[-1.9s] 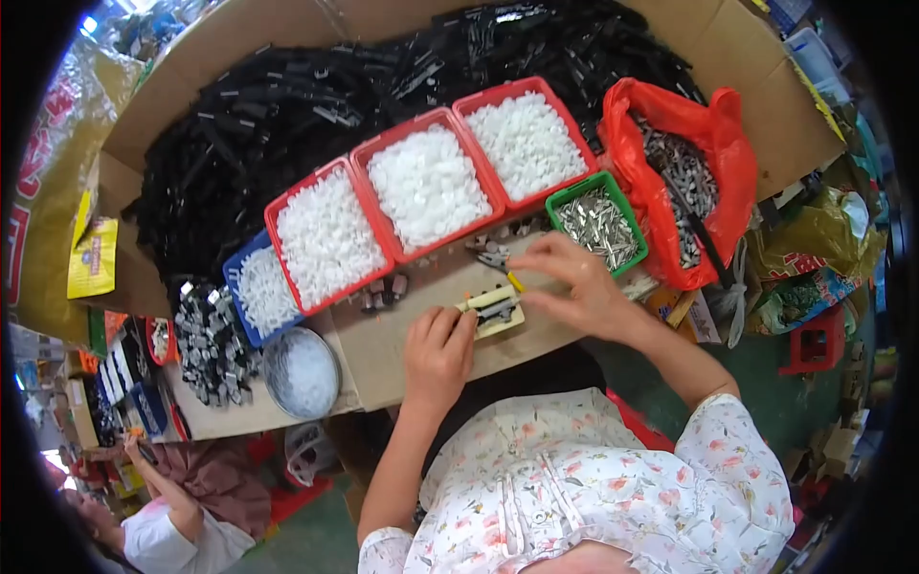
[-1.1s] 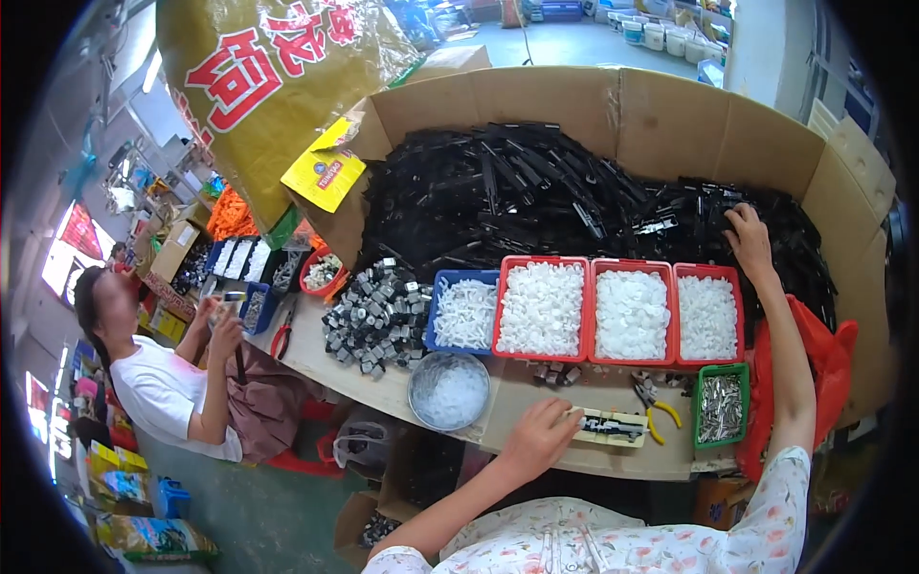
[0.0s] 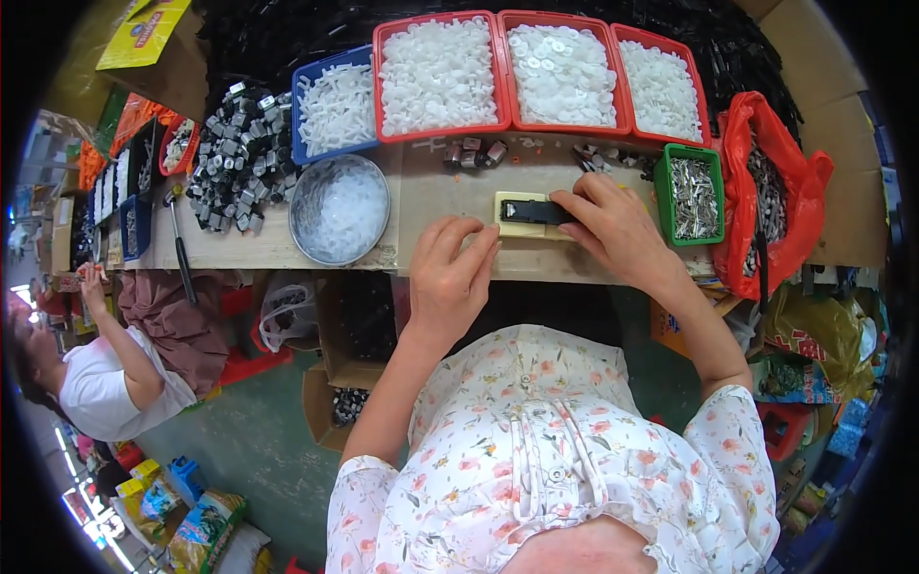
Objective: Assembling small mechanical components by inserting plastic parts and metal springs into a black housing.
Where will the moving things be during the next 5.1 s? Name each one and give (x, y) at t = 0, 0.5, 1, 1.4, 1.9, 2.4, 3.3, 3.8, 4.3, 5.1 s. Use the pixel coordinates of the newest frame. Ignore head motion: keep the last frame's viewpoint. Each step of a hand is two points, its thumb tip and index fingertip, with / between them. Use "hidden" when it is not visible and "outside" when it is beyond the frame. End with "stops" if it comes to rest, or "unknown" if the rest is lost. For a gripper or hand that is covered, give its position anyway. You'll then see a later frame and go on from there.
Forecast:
small black-handled hammer: (761, 251) (761, 251) (766, 215) (780, 209) (702, 242) (616, 235) (603, 209) (619, 231) (598, 233) (696, 206)
black housing cover: (537, 211) (570, 214) (567, 215) stops
left hand: (490, 249)/(492, 230) (543, 238)/(556, 209) (564, 245)/(566, 216) (566, 233)/(566, 220) (549, 229)/(557, 210) (550, 231)/(557, 210) (561, 266)/(568, 230) (532, 249)/(538, 218) (541, 247)/(547, 219) (537, 238)/(544, 220)
right hand: (570, 230)/(559, 196) (578, 229)/(570, 194) (759, 221)/(764, 214) (781, 226)/(775, 209) (691, 271)/(693, 243) (631, 262)/(627, 230) (611, 233)/(601, 190) (628, 253)/(627, 219) (613, 251)/(607, 223) (699, 223)/(703, 202)

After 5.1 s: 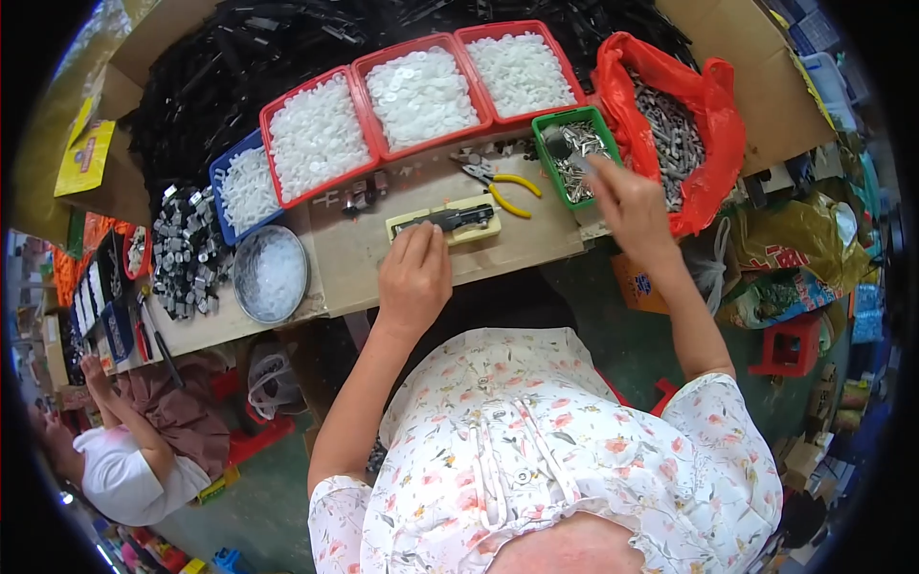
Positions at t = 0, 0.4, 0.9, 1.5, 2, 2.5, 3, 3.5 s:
yellow-handled pliers: (494, 181) (494, 181) (494, 178) (498, 176) (479, 224) (494, 251) (491, 213) (492, 233)
small black-handled hammer: (582, 164) (598, 122) (599, 137) stops
black housing base with parts: (445, 225) (461, 215) (382, 202) (381, 229) (411, 236) (410, 289) (398, 231) (417, 238)
black housing cover: (445, 220) (461, 209) (379, 199) (377, 227) (407, 234) (406, 288) (394, 230) (413, 237)
left hand: (440, 246)/(439, 228) (448, 232)/(447, 203) (391, 192)/(387, 170) (401, 220)/(408, 213) (437, 237)/(437, 237) (434, 252)/(455, 287) (427, 237)/(444, 241) (455, 250)/(448, 234)
right hand: (592, 179)/(591, 158) (606, 132)/(607, 117) (521, 214)/(524, 197) (533, 199)/(527, 193) (509, 247)/(497, 223) (505, 301)/(523, 259) (517, 242)/(499, 220) (528, 255)/(504, 231)

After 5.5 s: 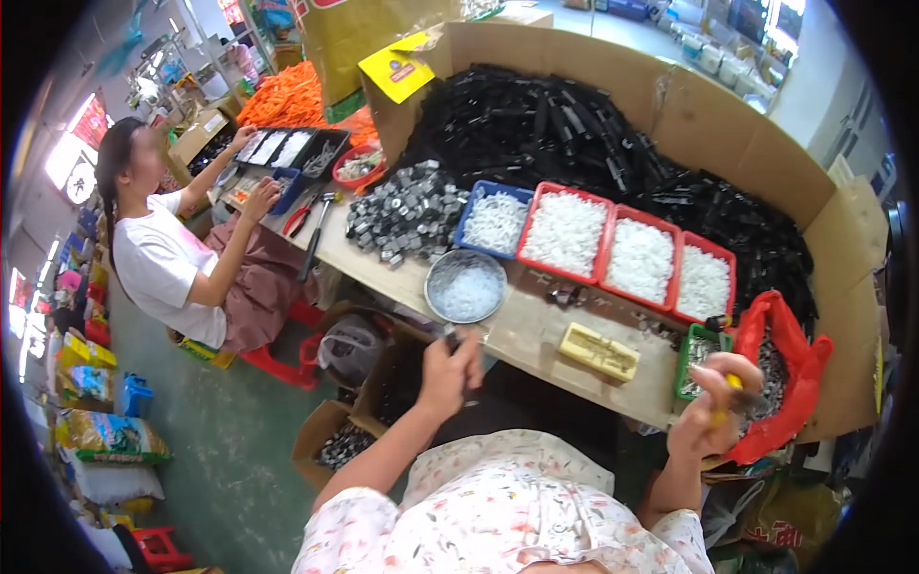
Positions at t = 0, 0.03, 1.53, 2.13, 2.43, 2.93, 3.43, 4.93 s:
yellow-handled pliers: (740, 395) (758, 417) (749, 433) (683, 364) (652, 363) (650, 367) (653, 345) (653, 345)
black housing base: hidden hidden hidden hidden hidden (536, 116) (574, 163) (581, 356)
left hand: (478, 333)/(472, 353) (465, 342)/(458, 360) (415, 397)/(406, 388) (481, 234)/(479, 220) (533, 138)/(523, 125) (547, 125)/(536, 108) (586, 190)/(572, 170) (562, 349)/(572, 330)
right hand: (687, 398)/(696, 381) (697, 378)/(702, 365) (737, 408)/(720, 392) (678, 368)/(682, 369) (652, 382)/(660, 373) (649, 393)/(661, 370) (691, 363)/(699, 330) (611, 354)/(610, 341)

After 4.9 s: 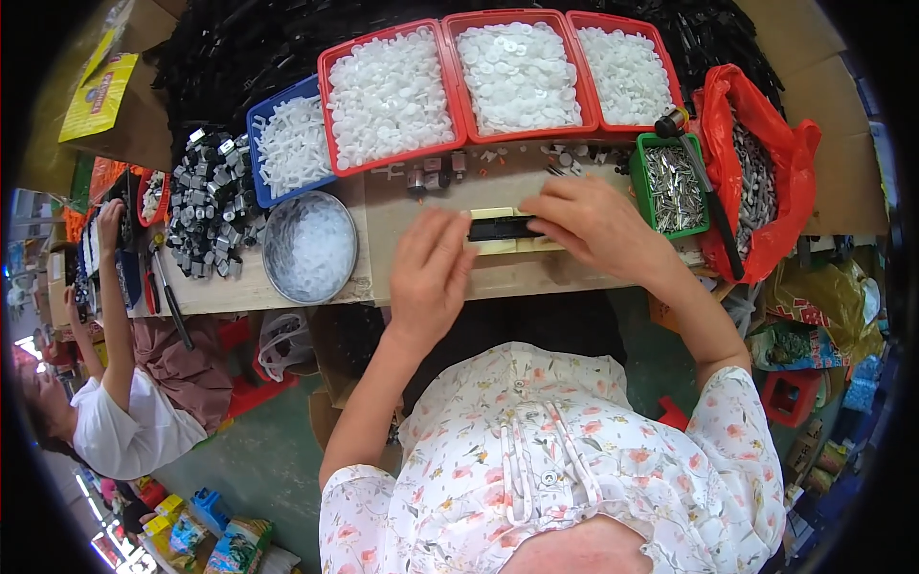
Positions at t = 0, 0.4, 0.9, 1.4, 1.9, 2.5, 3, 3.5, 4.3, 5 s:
small silver motor: (457, 165) (471, 170) (489, 176) (489, 204) (488, 229) stops
small white plastic gear: hidden hidden hidden hidden hidden hidden hidden (398, 93) (515, 203) (520, 215)
left hand: (469, 249)/(468, 222) (441, 209)/(443, 172) (445, 207)/(444, 172) (429, 237)/(430, 210) (464, 254)/(473, 227) (481, 254)/(479, 226) (386, 115)/(384, 98) (397, 98)/(393, 92) (494, 205)/(506, 195) (499, 218)/(512, 210)
right hand: (539, 225)/(529, 208) (470, 186)/(466, 166) (504, 190)/(494, 171) (501, 212)/(501, 190) (497, 242)/(492, 218) (502, 242)/(494, 217) (679, 195)/(681, 182) (674, 187)/(677, 180) (558, 211)/(566, 208) (544, 218)/(554, 213)

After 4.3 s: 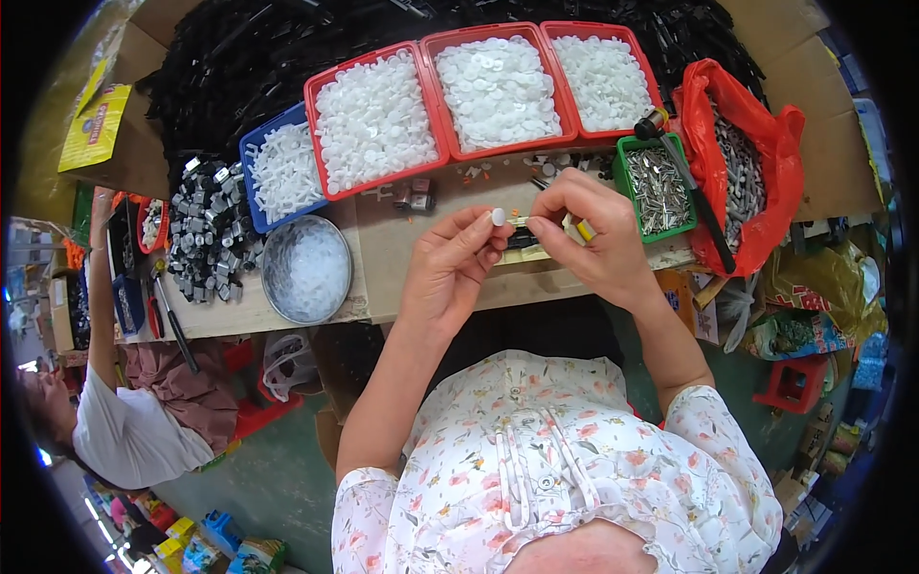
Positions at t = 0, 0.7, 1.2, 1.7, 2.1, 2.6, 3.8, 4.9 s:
small white plastic gear: (498, 217) (504, 228) (507, 230) (496, 250) (492, 240) (492, 240) hidden (492, 241)
thin metal pin: (521, 220) (515, 223) (513, 229) (502, 249) (495, 242) hidden hidden hidden
left hand: (478, 220)/(489, 209) (485, 232)/(496, 224) (487, 239)/(495, 230) (504, 270)/(493, 230) (485, 275)/(482, 247) (487, 275)/(494, 247) (509, 220)/(506, 203) (523, 156)/(516, 155)
right hand: (540, 222)/(548, 218) (527, 229)/(536, 223) (521, 236)/(527, 223) (512, 249)/(512, 238) (506, 239)/(508, 229) (508, 237)/(507, 227) (659, 197)/(662, 184) (578, 180)/(577, 169)

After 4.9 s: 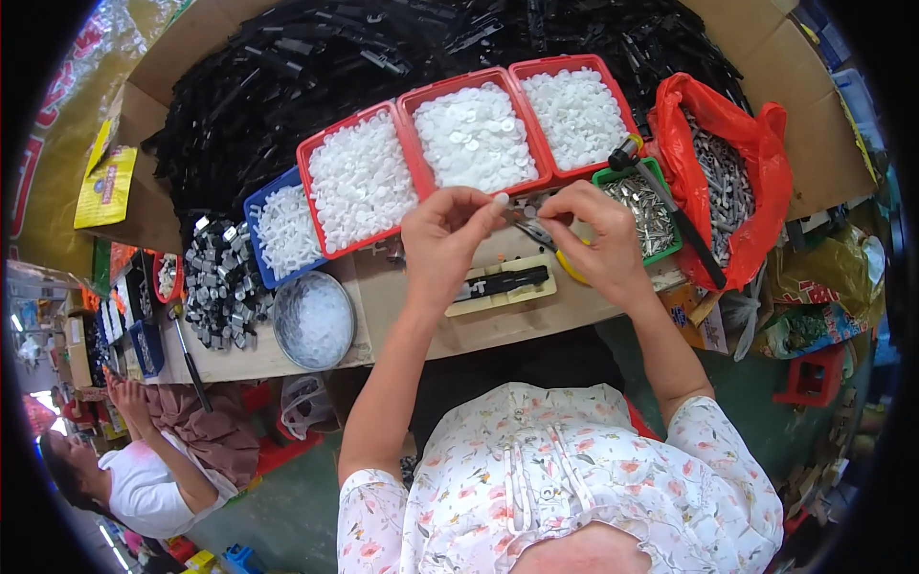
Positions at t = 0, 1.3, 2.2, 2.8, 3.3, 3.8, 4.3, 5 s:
small white plastic gear: (501, 199) (484, 241) (498, 276) (485, 286) (493, 284) (488, 283) hidden hidden
thin metal pin: (533, 218) (491, 243) (501, 276) (492, 287) hidden hidden hidden hidden
left hand: (499, 205)/(493, 204) (480, 256)/(473, 250) (496, 293)/(485, 268) (486, 312)/(470, 283) (492, 319)/(483, 296) (490, 315)/(488, 292) (483, 320)/(489, 294) (556, 120)/(552, 119)
right hand: (554, 222)/(551, 212) (507, 252)/(502, 243) (509, 278)/(509, 269) (506, 285)/(504, 275) (507, 284)/(507, 276) (507, 281)/(503, 270) (530, 282)/(518, 265) (635, 208)/(635, 204)

